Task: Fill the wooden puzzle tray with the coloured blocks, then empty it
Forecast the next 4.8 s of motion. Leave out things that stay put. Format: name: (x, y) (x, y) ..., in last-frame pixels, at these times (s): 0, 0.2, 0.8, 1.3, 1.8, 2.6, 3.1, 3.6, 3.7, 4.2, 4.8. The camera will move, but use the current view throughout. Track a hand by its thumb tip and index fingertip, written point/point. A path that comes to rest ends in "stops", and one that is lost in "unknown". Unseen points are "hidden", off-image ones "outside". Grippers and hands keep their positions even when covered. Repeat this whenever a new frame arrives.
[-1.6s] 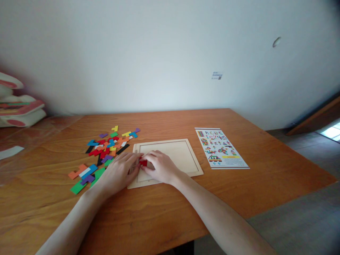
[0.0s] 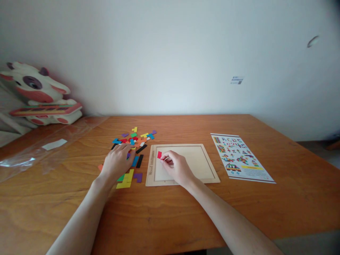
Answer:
red puzzle block: (160, 155) (150, 162) (139, 179) stops
green puzzle block: hidden (123, 169) (123, 169) (132, 163) (159, 158) stops
left hand: (133, 150)/(134, 149) (122, 151)/(122, 150) (121, 169)/(128, 163) (130, 166)/(136, 158) (149, 163)/(153, 157) (138, 153)/(140, 148) (141, 153)/(143, 151) (142, 152)/(142, 151) (141, 152)/(142, 151) (143, 154)/(141, 150) (160, 160)/(157, 157)
right hand: (163, 162)/(162, 162) (156, 169)/(150, 170) (143, 188)/(139, 182) (145, 180)/(142, 175) (161, 158)/(160, 158) (161, 164)/(155, 159) (163, 161)/(159, 157) (160, 165)/(159, 158) (161, 165)/(159, 157) (161, 164)/(161, 154) (162, 156)/(160, 156)

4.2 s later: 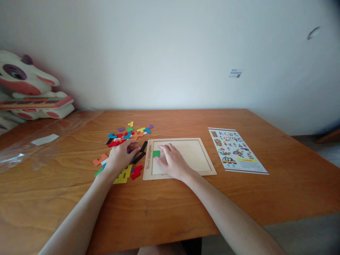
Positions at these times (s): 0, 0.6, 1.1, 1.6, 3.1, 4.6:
small white puzzle block: hidden (156, 149) (161, 149) (161, 152) stops
left hand: (139, 148)/(138, 144) (157, 154)/(154, 151) (154, 153)/(155, 150) (156, 159)/(161, 156) (155, 160)/(160, 159) (120, 146)/(120, 142)
right hand: (158, 158)/(157, 148) (159, 150)/(157, 149) (162, 146)/(161, 147) (162, 152)/(158, 150) (160, 158)/(155, 151) (160, 159)/(158, 151)

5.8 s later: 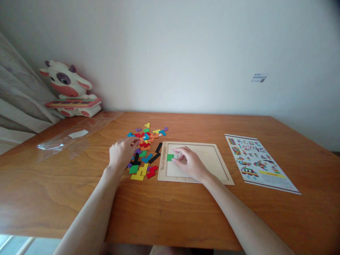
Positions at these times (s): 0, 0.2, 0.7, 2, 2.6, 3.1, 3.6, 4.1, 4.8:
green puzzle block: (171, 157) (171, 157) (171, 157) (171, 157) (171, 157) (171, 159) (171, 158) (164, 152) (170, 163)
small white puzzle block: (176, 157) (175, 156) (176, 156) (176, 157) (175, 158) (176, 156) (177, 156) (181, 155) (202, 137)
wooden puzzle tray: (193, 161) (193, 161) (193, 161) (193, 161) (193, 161) (193, 161) (193, 161) (192, 158) (204, 147)
left hand: (137, 142)/(136, 141) (136, 142)/(137, 141) (155, 152)/(154, 143) (141, 155)/(143, 151) (144, 153)/(145, 152) (154, 152)/(157, 149) (171, 157)/(171, 156) (164, 151)/(163, 150) (170, 161)/(171, 162)
right hand: (174, 160)/(172, 153) (174, 160)/(173, 152) (174, 160)/(173, 150) (174, 162)/(171, 152) (171, 163)/(166, 154) (170, 163)/(168, 151) (172, 162)/(172, 156) (180, 158)/(180, 154) (202, 138)/(201, 136)

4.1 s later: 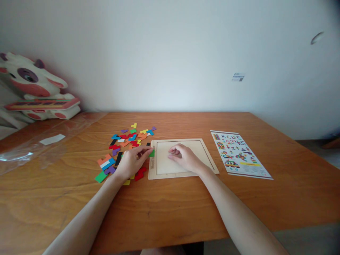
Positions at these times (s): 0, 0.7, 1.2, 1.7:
green puzzle block: (152, 153) (159, 163) (165, 168) (168, 175)
small white puzzle block: (170, 154) (190, 135) (192, 138) (201, 162)
wooden puzzle tray: (181, 157) (193, 145) stops
left hand: (152, 151)/(151, 151) (158, 162)/(159, 162) (163, 165)/(165, 166) (168, 172)/(170, 173)
right hand: (169, 157)/(169, 153) (190, 136)/(189, 134) (189, 139)/(192, 140) (203, 163)/(201, 163)

